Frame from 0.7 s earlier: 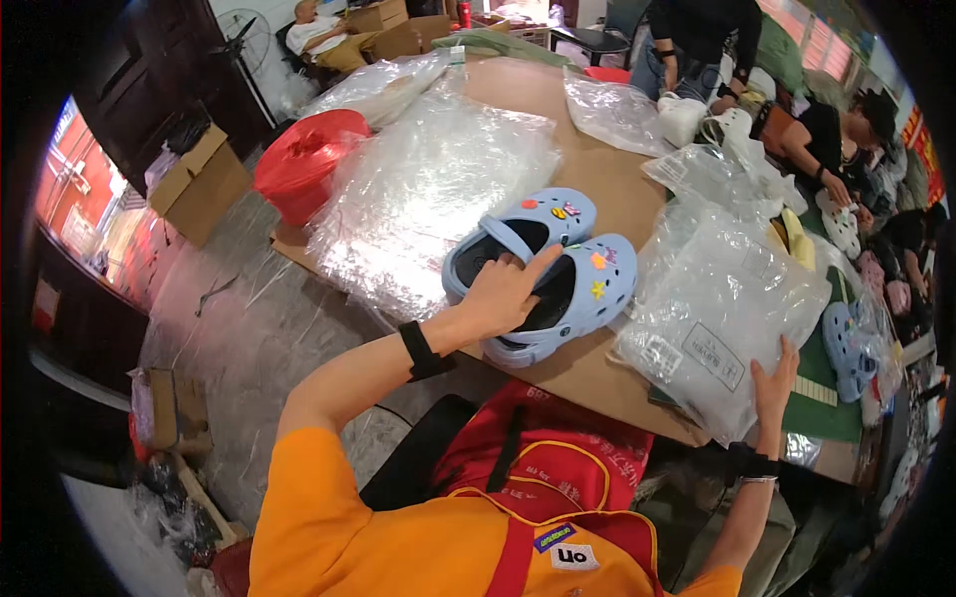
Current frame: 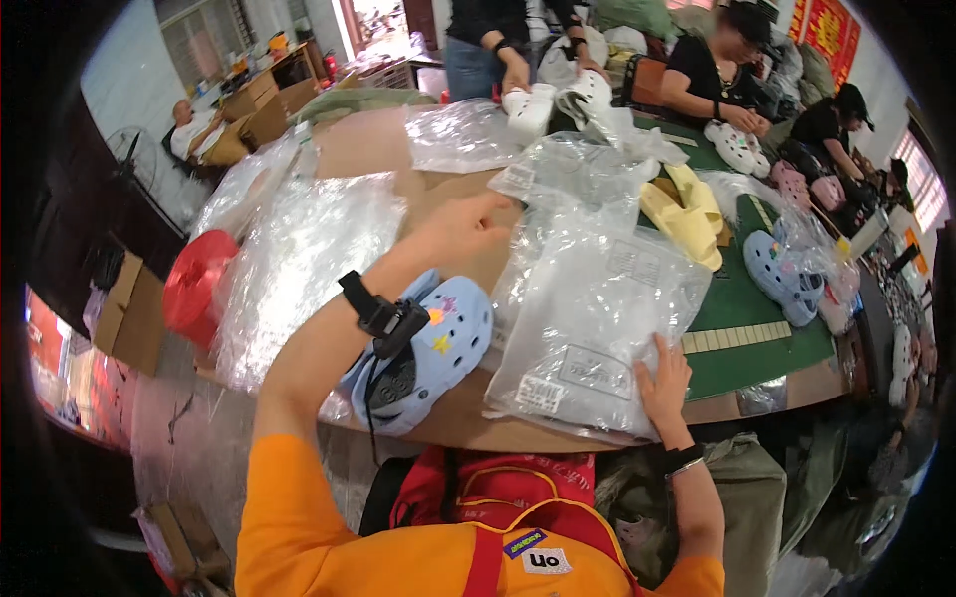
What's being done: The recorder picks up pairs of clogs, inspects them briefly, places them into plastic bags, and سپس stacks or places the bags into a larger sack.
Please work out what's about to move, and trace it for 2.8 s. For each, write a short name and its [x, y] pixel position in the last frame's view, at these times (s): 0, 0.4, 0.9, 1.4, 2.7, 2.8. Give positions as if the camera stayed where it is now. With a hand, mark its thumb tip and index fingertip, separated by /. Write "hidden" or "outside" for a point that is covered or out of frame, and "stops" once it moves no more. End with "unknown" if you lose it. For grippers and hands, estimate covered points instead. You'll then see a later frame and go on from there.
clear plastic bag: [575, 176] [575, 176] [573, 184] [574, 111] [524, 304] [515, 298]
left hand: [500, 239]/[507, 204] [589, 238]/[601, 207] [604, 255]/[608, 238] [521, 147]/[521, 116] [546, 394]/[567, 365] [535, 387]/[554, 366]
right hand: [638, 364]/[661, 336] [634, 372]/[656, 343] [630, 373]/[650, 343] [632, 370]/[666, 337] [633, 359]/[631, 333] [635, 359]/[633, 336]

